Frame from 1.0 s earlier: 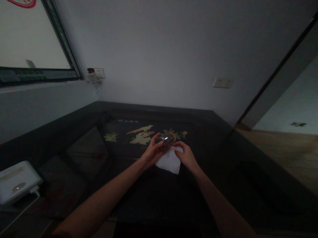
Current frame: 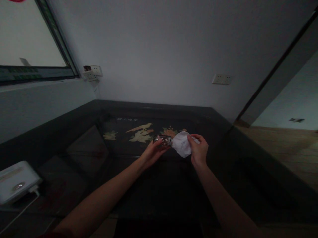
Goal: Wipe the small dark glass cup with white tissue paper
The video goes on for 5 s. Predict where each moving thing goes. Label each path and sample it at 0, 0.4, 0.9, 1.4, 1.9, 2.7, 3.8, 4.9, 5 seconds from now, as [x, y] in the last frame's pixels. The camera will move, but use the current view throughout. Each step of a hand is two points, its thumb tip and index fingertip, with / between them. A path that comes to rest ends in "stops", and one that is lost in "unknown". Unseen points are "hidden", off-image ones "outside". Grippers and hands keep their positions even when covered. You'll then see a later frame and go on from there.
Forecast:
small dark glass cup: [163, 141] [171, 146] [164, 143] [167, 142] [164, 143] [168, 147] stops
white tissue paper: [182, 144] [180, 144] [175, 146] [171, 136] [173, 145] [173, 148] [173, 148] [177, 143] [175, 147]
left hand: [163, 140]/[165, 138] [172, 150]/[170, 141] [166, 142]/[166, 139] [165, 141]/[168, 139] [159, 138]/[164, 138] [172, 151]/[172, 142] [171, 150]/[173, 145] [177, 158]/[171, 141] [176, 157]/[169, 140]
right hand: [188, 135]/[191, 136] [183, 137]/[185, 137] [181, 136]/[173, 137] [173, 141]/[169, 132] [175, 139]/[169, 136] [176, 142]/[171, 139] stops

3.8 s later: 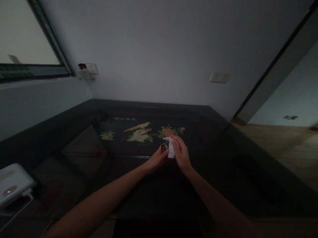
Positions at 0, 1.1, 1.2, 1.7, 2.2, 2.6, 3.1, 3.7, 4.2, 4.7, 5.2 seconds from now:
small dark glass cup: [166, 147] [169, 149] [168, 147] [173, 151] [167, 147] [170, 148] [168, 147] [164, 144] [167, 147] [169, 147] [169, 148]
white tissue paper: [171, 147] [175, 142] [173, 146] [177, 138] [173, 144] [175, 142] [174, 144] [171, 145] [174, 144] [177, 147] [177, 146]
left hand: [169, 149]/[171, 144] [175, 157]/[169, 140] [174, 156]/[167, 139] [177, 163]/[170, 141] [175, 158]/[166, 138] [176, 159]/[168, 139] [174, 158]/[166, 138] [170, 154]/[162, 137] [174, 156]/[166, 138] stops
right hand: [174, 141]/[169, 139] [177, 138]/[171, 139] [175, 140]/[170, 140] [179, 136]/[173, 137] [175, 140]/[172, 138] [176, 138]/[172, 138] [174, 140]/[171, 136] [173, 142]/[172, 135] [176, 138]/[171, 136] stops

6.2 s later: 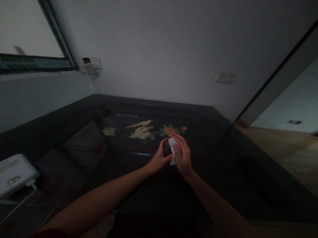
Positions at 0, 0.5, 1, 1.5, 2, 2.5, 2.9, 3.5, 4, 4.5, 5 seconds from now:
small dark glass cup: [168, 148] [174, 150] [173, 150] [169, 149] [175, 151] [169, 148] [175, 150] [172, 150] [170, 149] [173, 150] [168, 148]
white tissue paper: [173, 149] [181, 143] [180, 147] [174, 148] [181, 141] [174, 148] [181, 141] [179, 147] [175, 147] [180, 144] [172, 150]
left hand: [175, 155]/[170, 139] [178, 162]/[173, 140] [179, 161]/[173, 140] [176, 157]/[171, 139] [179, 164]/[174, 140] [176, 156]/[170, 139] [179, 162]/[173, 140] [178, 161]/[172, 139] [176, 157]/[171, 139] [177, 160]/[172, 140] [175, 155]/[170, 139]
right hand: [175, 143]/[171, 136] [181, 136]/[173, 137] [180, 138]/[173, 137] [176, 143]/[170, 138] [183, 135]/[173, 136] [176, 141]/[171, 135] [182, 135]/[173, 136] [178, 138]/[172, 136] [177, 140]/[170, 136] [179, 136]/[172, 136] [174, 143]/[167, 137]

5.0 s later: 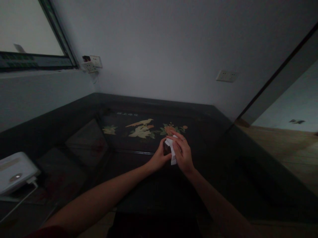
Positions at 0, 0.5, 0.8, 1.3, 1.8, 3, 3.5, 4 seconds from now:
small dark glass cup: [168, 147] [174, 150] [169, 148] [174, 150] [168, 147] [171, 143] [169, 144] [166, 141]
white tissue paper: [172, 149] [180, 142] [173, 149] [180, 142] [174, 150] [175, 153] stops
left hand: [175, 154]/[170, 138] [178, 160]/[172, 139] [176, 155]/[171, 139] [179, 161]/[173, 139] [176, 155]/[171, 139] [169, 144]/[166, 134] [174, 151]/[167, 133] [173, 150]/[163, 131]
right hand: [174, 142]/[168, 136] [180, 136]/[173, 136] [176, 141]/[169, 137] [180, 136]/[173, 136] [176, 140]/[169, 138] [179, 139]/[174, 138] [176, 141]/[171, 138] [177, 140]/[171, 137]

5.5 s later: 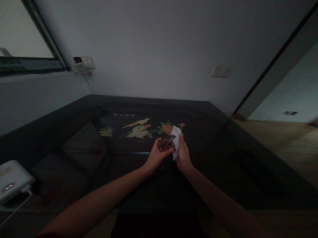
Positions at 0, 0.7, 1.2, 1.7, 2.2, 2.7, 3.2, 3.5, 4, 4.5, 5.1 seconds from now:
small dark glass cup: [167, 143] [165, 143] [166, 144] [168, 142] [174, 146] [166, 141] [174, 146] [171, 144] [167, 141] [165, 139] [170, 142]
white tissue paper: [176, 139] [170, 143] [173, 140] [175, 141] [180, 132] [173, 141] [180, 137] [177, 133] [175, 140] [172, 139] [177, 136]
left hand: [173, 149]/[166, 139] [172, 147]/[168, 140] [173, 151]/[166, 141] [175, 152]/[164, 136] [177, 156]/[168, 140] [173, 151]/[164, 133] [178, 158]/[169, 138] [177, 154]/[168, 135] [173, 150]/[164, 136] [171, 147]/[162, 134] [175, 152]/[165, 135]
right hand: [180, 134]/[173, 133] [172, 139]/[171, 132] [177, 135]/[173, 132] [178, 136]/[174, 132] [184, 131]/[176, 131] [178, 138]/[174, 134] [181, 131]/[173, 134] [181, 133]/[175, 133] [179, 136]/[174, 132] [176, 138]/[175, 130] [181, 134]/[173, 133]

